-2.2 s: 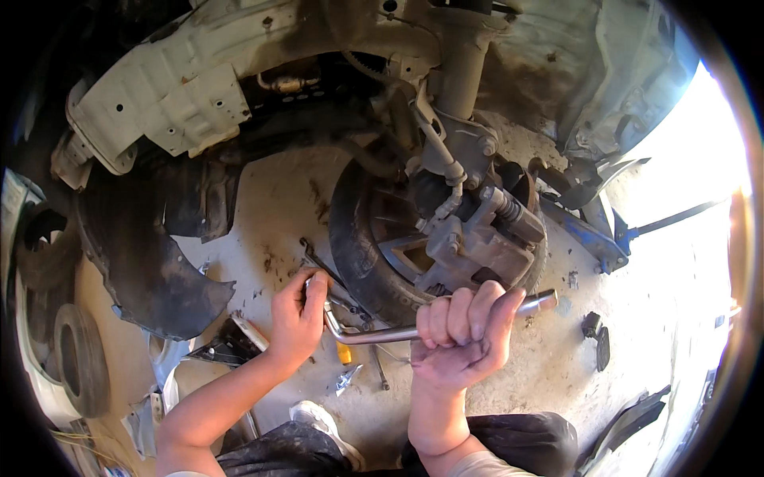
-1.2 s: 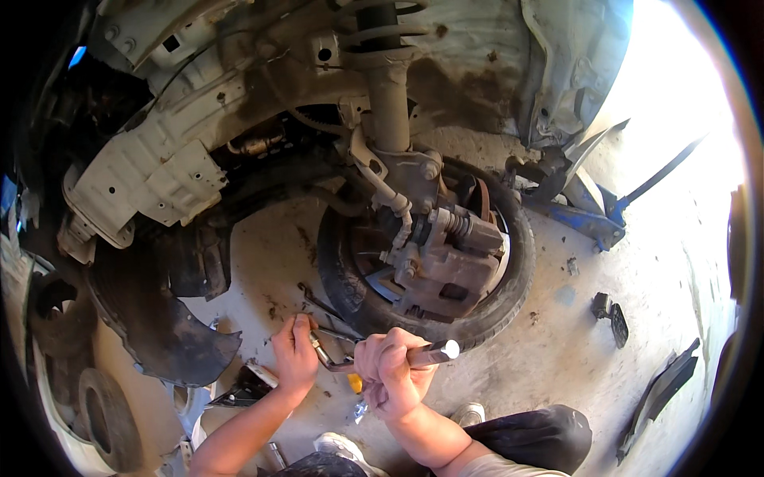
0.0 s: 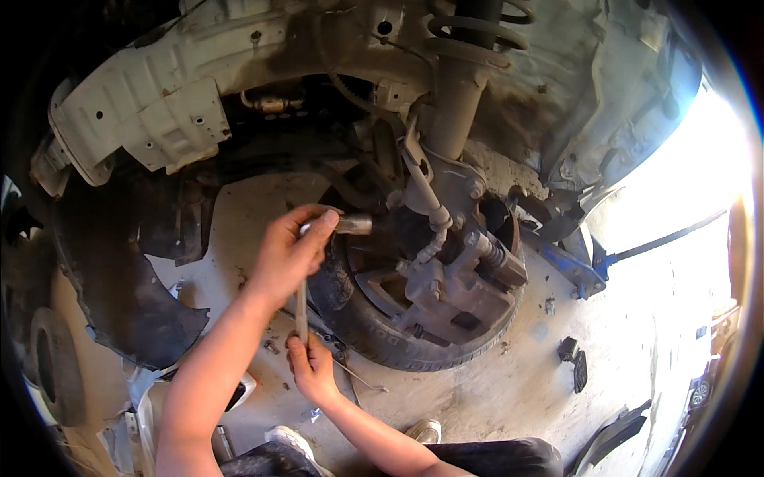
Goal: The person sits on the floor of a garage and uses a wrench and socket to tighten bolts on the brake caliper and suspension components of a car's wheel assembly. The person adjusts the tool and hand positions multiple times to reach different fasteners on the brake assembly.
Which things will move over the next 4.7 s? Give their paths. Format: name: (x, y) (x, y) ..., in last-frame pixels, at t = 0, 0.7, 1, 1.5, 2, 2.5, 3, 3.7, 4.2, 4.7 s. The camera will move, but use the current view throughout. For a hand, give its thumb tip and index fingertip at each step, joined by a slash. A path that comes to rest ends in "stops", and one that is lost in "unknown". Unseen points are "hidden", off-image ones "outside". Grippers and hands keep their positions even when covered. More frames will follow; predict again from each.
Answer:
L-shaped chrome socket wrench: (302, 292) (394, 270) (400, 265) (391, 280) (408, 283) (399, 273) (335, 267) (254, 252) (257, 302) (281, 294)
brake caliper and rotor assembly: (463, 284) (463, 284) (463, 284) (463, 284) (463, 284) (463, 284) (463, 284) (427, 279) (439, 286) (450, 283)
left hand: (336, 223)/(339, 224) (408, 249)/(405, 253) (422, 250)/(414, 252) (395, 260)/(395, 258) (406, 264)/(409, 260) (407, 250)/(409, 271) (338, 230)/(345, 265) (260, 206)/(266, 256) (250, 238)/(263, 310) (283, 247)/(286, 304)
right hand: (290, 340)/(287, 343) (332, 322)/(338, 311) (336, 312)/(341, 304) (327, 337)/(332, 332) (341, 338)/(341, 334) (346, 332)/(339, 330) (364, 356)/(371, 341) (484, 164)/(459, 187) (476, 177)/(457, 204) (479, 182)/(455, 198)

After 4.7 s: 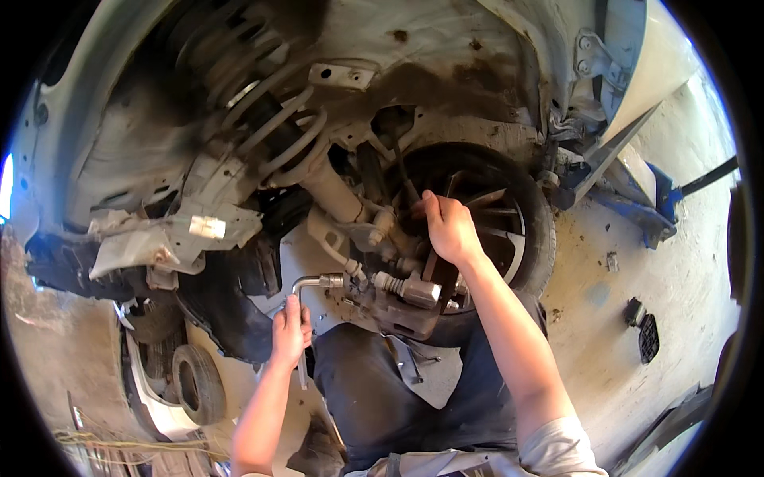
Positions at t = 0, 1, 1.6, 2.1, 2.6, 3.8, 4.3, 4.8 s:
L-shaped chrome socket wrench: (297, 320) (330, 282) (329, 279) (294, 350) (359, 368) (523, 321) (494, 232) (444, 210)
left hand: (290, 297)/(305, 323) (344, 288)/(339, 285) (333, 279)/(332, 291) (269, 323)/(290, 348) (354, 348)/(363, 374) (434, 308)/(438, 279) (401, 316)/(360, 285) (339, 268)/(356, 273)
right hand: (428, 194)/(423, 209) (430, 200)/(423, 219) (432, 199)/(422, 218) (436, 195)/(421, 213) (407, 389)/(408, 365) (517, 336)/(508, 353) (478, 252)/(477, 241) (430, 217)/(432, 227)

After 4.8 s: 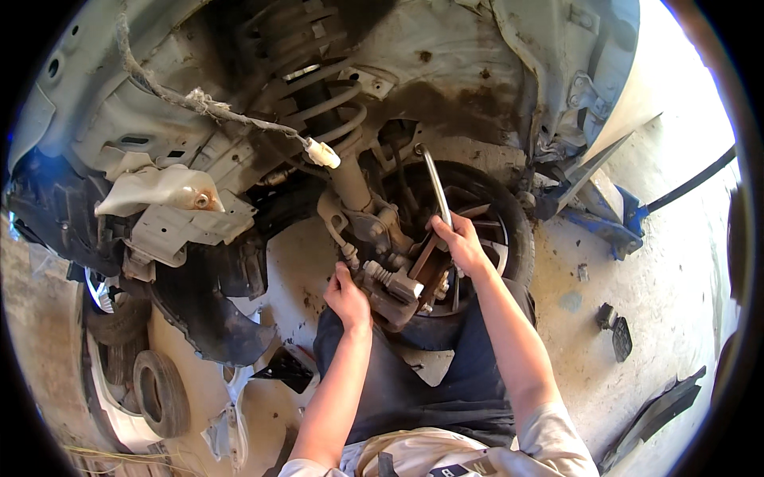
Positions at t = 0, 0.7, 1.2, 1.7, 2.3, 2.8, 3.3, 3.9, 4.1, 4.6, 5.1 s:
L-shaped chrome socket wrench: (444, 212) (434, 213) (434, 214) (428, 210) (432, 213) (467, 230) (478, 221) (484, 228) (507, 193) (480, 208) (444, 213)
brake caliper and rotor assembly: (403, 280) (392, 281) (388, 284) (380, 274) (385, 282) (390, 287) (391, 290) (394, 286) (402, 279) (396, 277) (393, 285)
left hand: (339, 264)/(354, 270) (316, 258)/(333, 256) (316, 256)/(327, 256) (316, 251)/(322, 251) (314, 253)/(327, 258) (315, 265)/(327, 263) (316, 269)/(329, 266) (322, 266)/(332, 271) (333, 259)/(343, 269) (344, 244)/(327, 237) (328, 254)/(321, 245)
right hand: (432, 218)/(431, 229) (423, 221)/(421, 232) (420, 220)/(424, 235) (414, 212)/(419, 228) (418, 218)/(422, 235) (454, 246)/(452, 239) (464, 231)/(460, 232) (474, 238)/(478, 228) (501, 208)/(494, 207) (481, 215)/(484, 214) (449, 223)/(456, 226)

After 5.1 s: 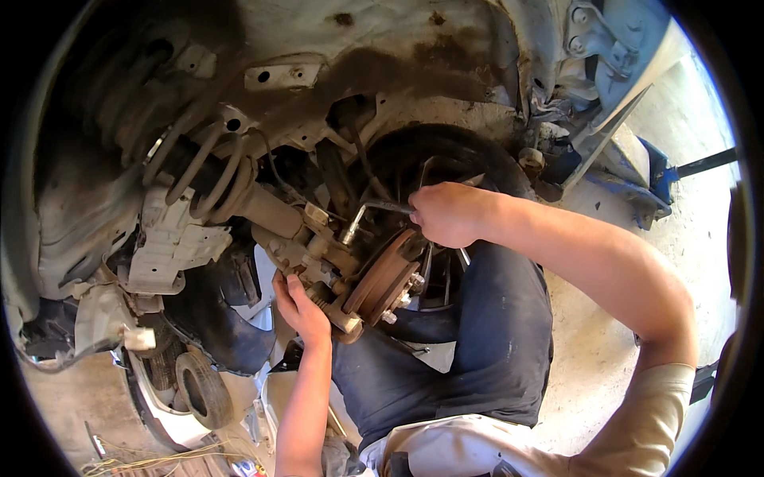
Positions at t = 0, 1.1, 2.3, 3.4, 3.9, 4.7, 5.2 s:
L-shaped chrome socket wrench: (412, 211) (418, 210) (339, 377) (339, 339) (346, 328) (364, 302) (385, 282)
left hand: (289, 278)/(286, 264) (307, 270)/(299, 261) (279, 349)/(306, 317) (293, 277)/(298, 263) (300, 277)/(292, 261) (372, 365)/(372, 364) (384, 317)/(377, 316)
right hand: (417, 225)/(430, 223) (423, 227)/(428, 219) (377, 409)/(346, 379) (387, 410)/(364, 367) (396, 374)/(374, 332) (407, 348)/(370, 315) (421, 344)/(405, 306)

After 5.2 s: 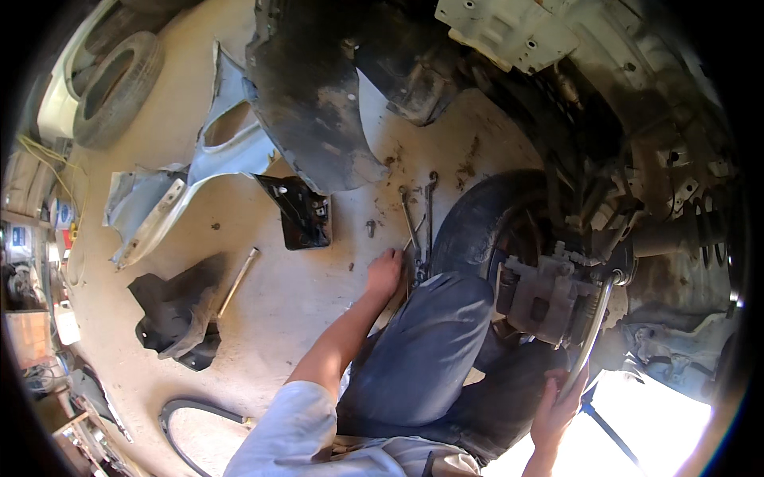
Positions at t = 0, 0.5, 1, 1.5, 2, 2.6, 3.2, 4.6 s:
L-shaped chrome socket wrench: (592, 330) (593, 334) (593, 332) (593, 335) (594, 333) (591, 331) (578, 336) (565, 352)
silver offset ring wrench: hidden (405, 283) (405, 283) (397, 280) (375, 267) (369, 261) stops
dark steel offset ring wrench: hidden hidden hidden hidden (397, 305) (397, 305) hidden (573, 227)
left hand: (404, 266)/(399, 256) (359, 272)/(355, 269) (401, 308)/(398, 301) (404, 283)/(393, 278) (366, 262)/(374, 264) (363, 262)/(376, 267) (378, 308)/(372, 306) (581, 344)/(583, 309)
right hand: (556, 382)/(586, 356) (552, 382)/(581, 361) (556, 381)/(583, 358) (555, 381)/(582, 359) (556, 380)/(582, 358) (556, 377)/(579, 352) (542, 378)/(573, 350) (644, 265)/(624, 260)

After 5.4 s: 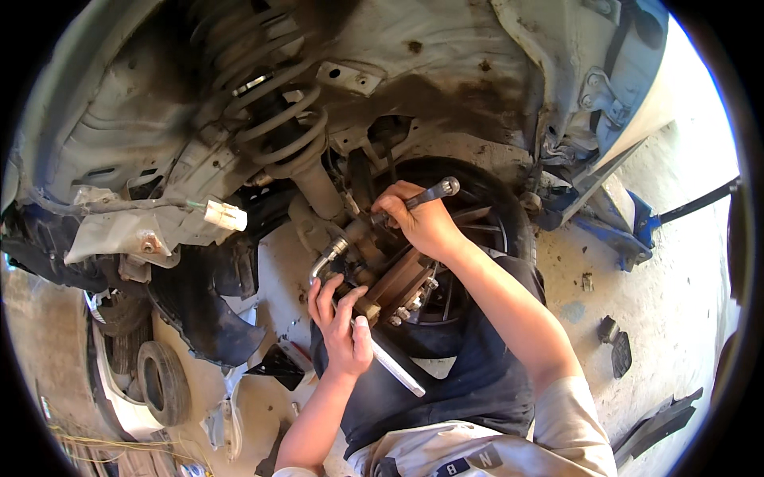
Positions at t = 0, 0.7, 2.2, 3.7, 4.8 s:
L-shaped chrome socket wrench: (362, 334) (344, 338) (380, 287) (363, 333) (360, 333)
dark steel offset ring wrench: (415, 200) (440, 287) (346, 371) hidden hidden
long silver offset ring wrench: (346, 314) (346, 314) (346, 314) (469, 215) (416, 262)
left hand: (364, 318)/(362, 292) (363, 372)/(335, 329) (375, 319)/(374, 327) (351, 281)/(340, 261) (346, 254)/(338, 232)
right hand: (384, 197)/(383, 207) (423, 325)/(348, 334) (408, 341)/(392, 306) (529, 210)/(514, 202) (479, 239)/(447, 223)

